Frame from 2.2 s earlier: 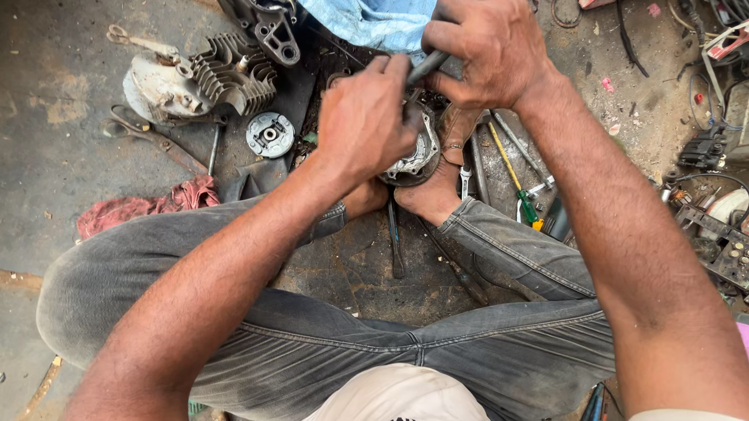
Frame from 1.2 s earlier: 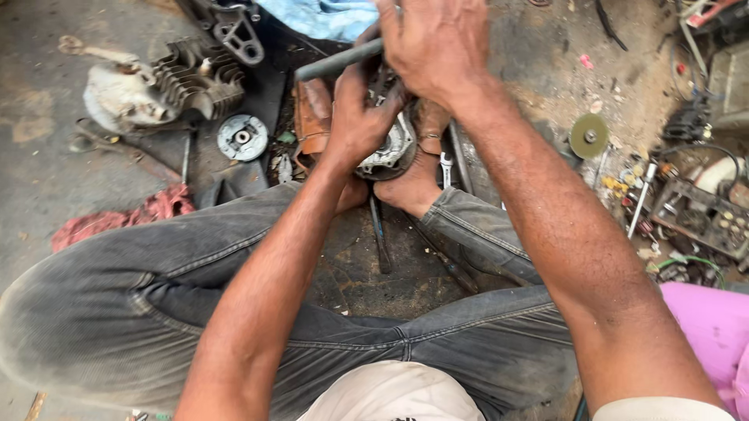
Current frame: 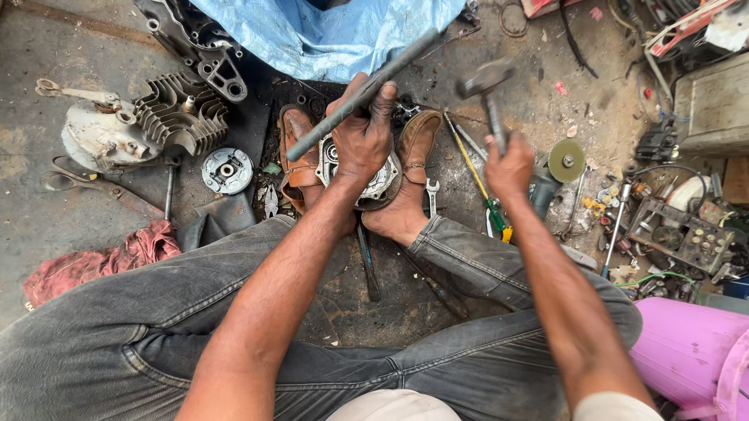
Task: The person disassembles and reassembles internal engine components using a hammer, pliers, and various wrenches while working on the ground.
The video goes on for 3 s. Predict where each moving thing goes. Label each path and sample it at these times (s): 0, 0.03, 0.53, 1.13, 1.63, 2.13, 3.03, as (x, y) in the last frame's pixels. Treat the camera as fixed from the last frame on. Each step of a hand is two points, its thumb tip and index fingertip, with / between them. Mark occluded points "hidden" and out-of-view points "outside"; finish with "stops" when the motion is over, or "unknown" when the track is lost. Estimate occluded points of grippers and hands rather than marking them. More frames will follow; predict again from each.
T-handle socket wrench: (365, 92) (366, 91) (358, 123) (342, 114) (363, 106) (346, 113) (363, 108)
metal-handled hammer: (491, 103) (500, 97) (485, 132) (412, 118) (426, 100) (431, 110) (479, 123)
left hand: (396, 89)/(387, 107) (395, 88)/(385, 106) (397, 99)/(383, 104) (394, 104)/(384, 115) (394, 106)/(382, 121) (397, 104)/(384, 119) (391, 103)/(375, 126)
right hand: (489, 139)/(501, 149) (497, 136)/(507, 147) (512, 210)/(516, 137) (447, 178)/(440, 109) (458, 166)/(459, 100) (458, 172)/(460, 110) (467, 151)/(482, 145)

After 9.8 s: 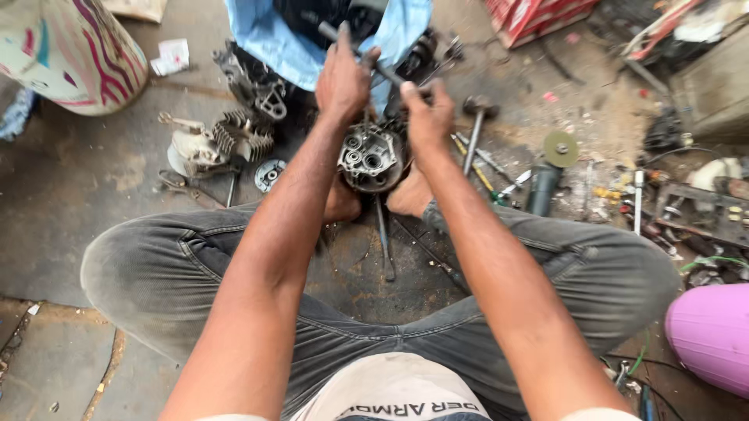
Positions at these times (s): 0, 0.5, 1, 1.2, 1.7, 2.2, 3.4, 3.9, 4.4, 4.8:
T-handle socket wrench: (374, 66) (384, 57) (389, 39) (387, 36) (384, 33) (383, 45) hidden (421, 89) (411, 65) (415, 51)
left hand: (380, 50)/(343, 21) (391, 34)/outside (395, 46)/(356, 16) (388, 43)/(352, 14) (383, 33)/(346, 1) (383, 48)/(357, 18) (407, 128)/(382, 81) (419, 101)/(406, 96) (422, 72)/(420, 96) (406, 11)/(425, 24)
right hand: (408, 86)/(413, 99) (405, 84)/(412, 98) (437, 53)/(443, 68) (434, 50)/(443, 64) (428, 46)/(442, 56) (432, 57)/(442, 70) (358, 38)/(362, 45) (296, 76)/(328, 42) (389, 117)/(402, 120) (420, 89)/(422, 84)

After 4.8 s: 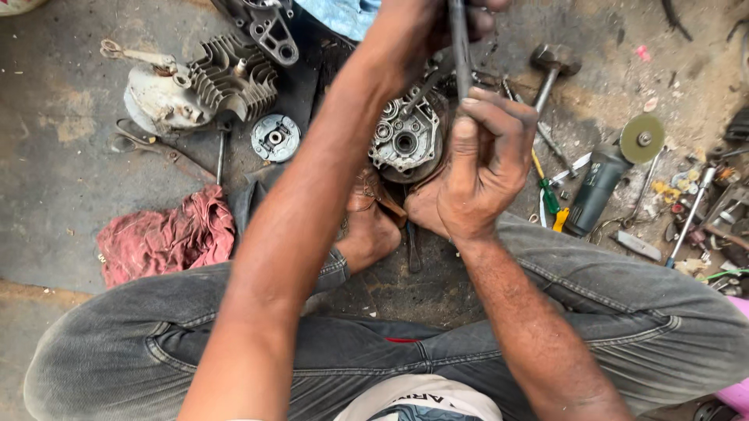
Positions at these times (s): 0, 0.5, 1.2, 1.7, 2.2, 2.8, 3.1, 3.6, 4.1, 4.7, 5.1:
T-handle socket wrench: (461, 49) (433, 51) (423, 39) (451, 65) (444, 54) (449, 30) (469, 31) outside (496, 14) (466, 43) (470, 36)
left hand: outside (420, 84)/(408, 75) (506, 74)/(503, 12) (398, 86)/(398, 78) (406, 19)/(376, 13) (559, 60)/(496, 23) (425, 132)/(413, 115) outside outside outside (493, 123)/(478, 90)

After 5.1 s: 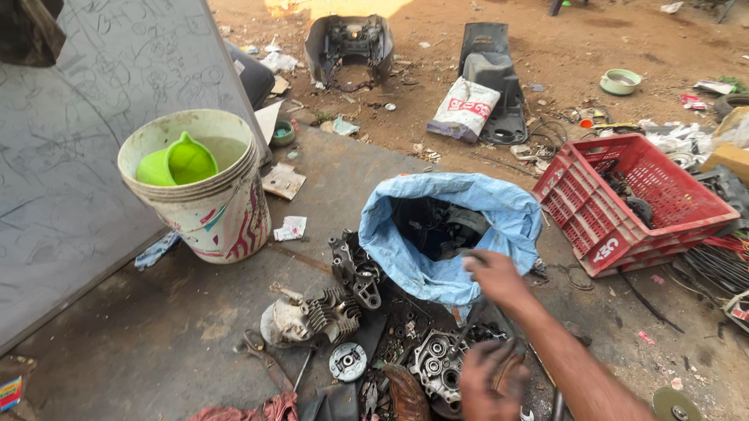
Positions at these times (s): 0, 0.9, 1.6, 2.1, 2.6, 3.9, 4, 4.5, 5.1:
T-handle socket wrench: (503, 313) (431, 277) (547, 418) (552, 392) (558, 407) outside outside outside (585, 387)
left hand: (525, 366)/(512, 344) (431, 302)/(425, 288) (534, 410)/(542, 395) (487, 331)/(486, 304) (486, 344)/(483, 327) (417, 330)/(417, 328) stops
right hand: (466, 263)/(462, 254) outside/(504, 410) outside/(571, 420) outside outside outside outside outside outside/(607, 419)

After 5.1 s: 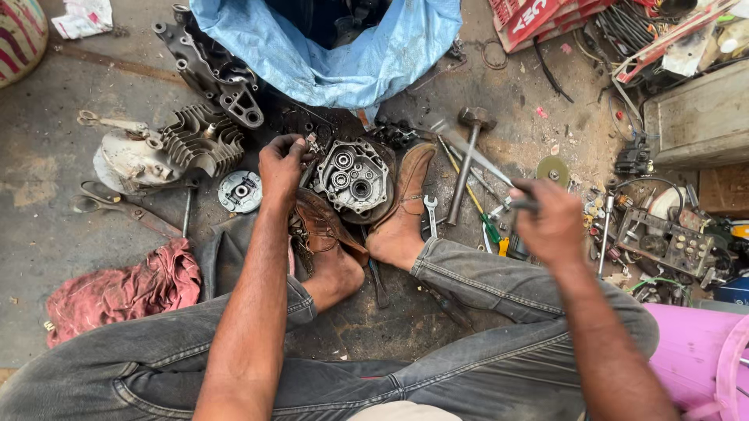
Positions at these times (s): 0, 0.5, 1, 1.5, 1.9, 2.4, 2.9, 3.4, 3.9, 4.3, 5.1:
T-handle socket wrench: (489, 167) (477, 182) (447, 196) (521, 172) (625, 164) (638, 118) (619, 196) (578, 188) (586, 205) stops
left hand: (300, 141)/(302, 138) (287, 136)/(290, 133) (291, 140)/(291, 137) (313, 150)/(305, 147) (300, 148)/(293, 143) (298, 161)/(291, 157) (309, 164)/(286, 150) (305, 160)/(294, 157) (308, 165)/(296, 162) (279, 152)/(265, 140) (10, 174)/outside
right hand: (504, 198)/(505, 193) (484, 210)/(484, 200) (491, 218)/(490, 213) (567, 203)/(554, 210) (555, 199)/(537, 200) (610, 163)/(590, 164) (596, 216)/(586, 219) (583, 224)/(582, 230) (585, 200)/(600, 204) (488, 182)/(504, 157) (468, 125)/(467, 97)

